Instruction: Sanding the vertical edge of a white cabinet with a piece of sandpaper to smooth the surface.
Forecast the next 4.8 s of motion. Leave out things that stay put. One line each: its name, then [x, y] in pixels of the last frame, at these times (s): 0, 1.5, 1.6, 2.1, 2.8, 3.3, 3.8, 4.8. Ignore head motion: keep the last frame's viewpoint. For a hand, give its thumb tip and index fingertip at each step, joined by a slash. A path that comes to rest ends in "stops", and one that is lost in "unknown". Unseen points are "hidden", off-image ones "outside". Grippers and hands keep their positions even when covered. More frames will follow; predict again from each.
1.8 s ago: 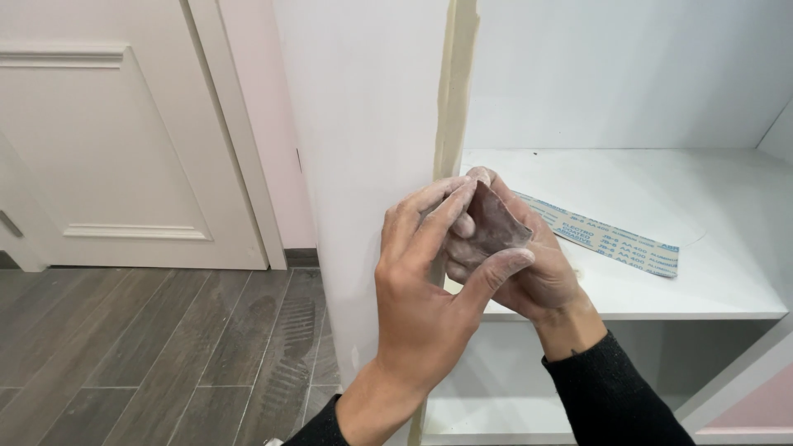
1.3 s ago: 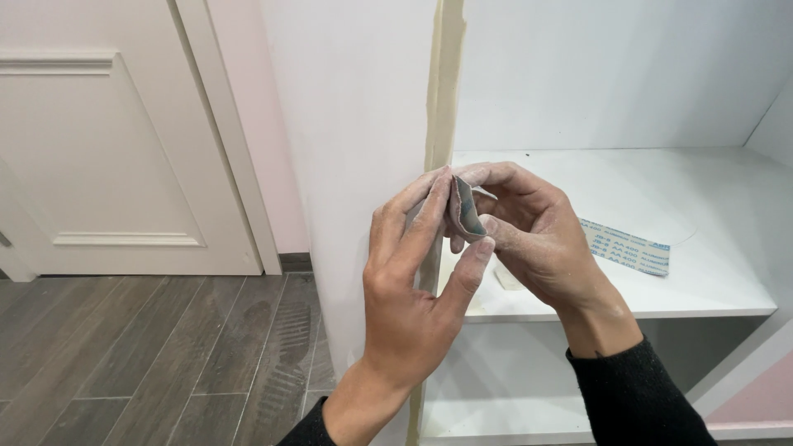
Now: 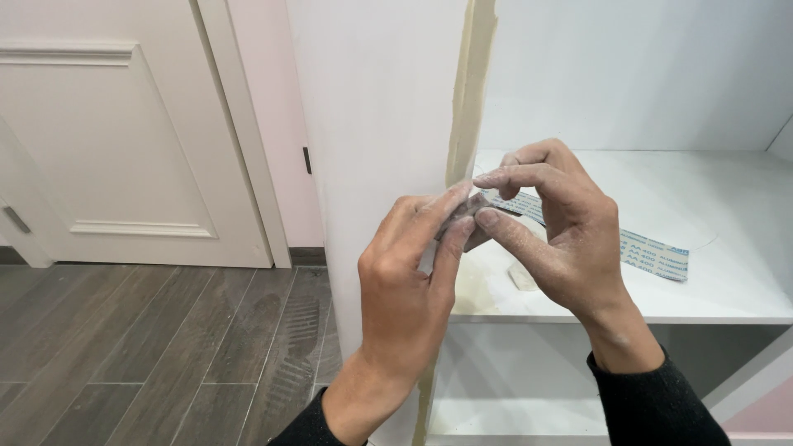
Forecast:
small folded gray sandpaper: [476, 209] [410, 201] [404, 200] [446, 276] [439, 227] [455, 235] [456, 197] [453, 200]
left hand: [462, 219]/[467, 184] [426, 197]/[414, 186] [418, 194]/[415, 201] [441, 279]/[444, 277] [443, 226]/[441, 225] [466, 232]/[444, 234] [464, 200]/[455, 195] [462, 204]/[446, 194]
right hand: [481, 211]/[482, 181] [447, 202]/[452, 201] [440, 208]/[446, 204] [550, 172]/[531, 188] [549, 203]/[533, 222] [545, 205]/[530, 225] [539, 205]/[527, 226] [536, 208]/[524, 229]

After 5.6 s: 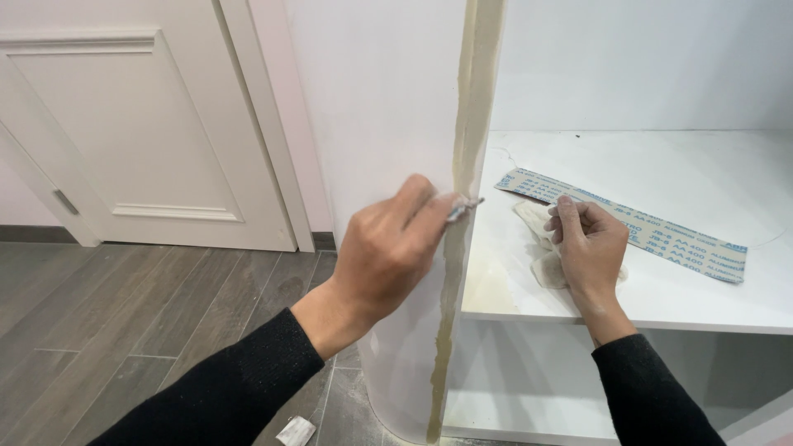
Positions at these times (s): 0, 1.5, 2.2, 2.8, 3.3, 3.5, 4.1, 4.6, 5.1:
small folded gray sandpaper: [458, 211] [435, 224] [432, 203] [429, 200] [434, 223] [438, 248] [431, 241] [436, 216] [440, 215]
left hand: [462, 203]/[446, 208] [447, 214]/[443, 210] [445, 195]/[437, 189] [438, 192]/[429, 188] [442, 216]/[436, 214] [449, 242]/[446, 236] [446, 232]/[439, 228] [441, 209]/[438, 201] [447, 207]/[445, 202]

